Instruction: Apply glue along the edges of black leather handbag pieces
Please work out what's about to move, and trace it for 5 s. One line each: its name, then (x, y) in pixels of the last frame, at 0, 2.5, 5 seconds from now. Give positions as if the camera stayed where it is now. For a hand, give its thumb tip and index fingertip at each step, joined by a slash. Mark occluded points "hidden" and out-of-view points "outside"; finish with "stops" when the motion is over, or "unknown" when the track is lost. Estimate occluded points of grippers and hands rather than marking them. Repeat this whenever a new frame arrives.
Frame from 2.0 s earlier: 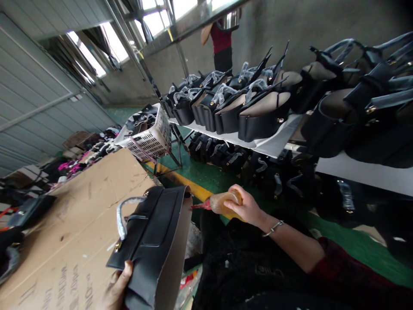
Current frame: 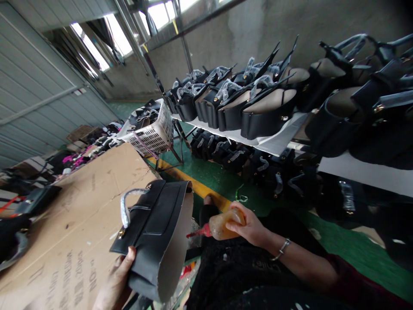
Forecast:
black leather handbag: (156, 234) (146, 234) (144, 228)
amber glue bottle with red nozzle: (223, 226) (236, 230) (228, 217)
left hand: (137, 246)/(140, 254) (120, 278)/(119, 286) (119, 242)/(115, 247)
right hand: (226, 225)/(229, 216) (240, 225)/(241, 218) (232, 217)/(236, 210)

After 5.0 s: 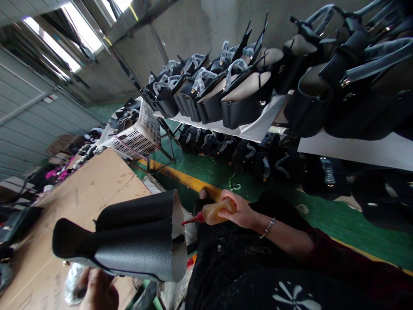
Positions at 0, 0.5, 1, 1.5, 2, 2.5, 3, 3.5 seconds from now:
black leather handbag: (129, 239) (131, 236) (131, 237) (132, 236) (134, 237) stops
amber glue bottle with red nozzle: (215, 213) (212, 201) (215, 215) (217, 209) (216, 211) (212, 201) (216, 219) (217, 219)
left hand: (101, 261)/(98, 266) (104, 261)/(98, 265) (109, 256)/(98, 264) (107, 257)/(98, 262) (106, 255)/(99, 259) (108, 254)/(99, 257) stops
right hand: (218, 213)/(221, 205) (216, 201)/(219, 196) (217, 216)/(220, 207) (220, 210)/(224, 203) (219, 211)/(222, 204) (214, 199)/(218, 193) (218, 216)/(222, 208) (218, 218)/(223, 210)

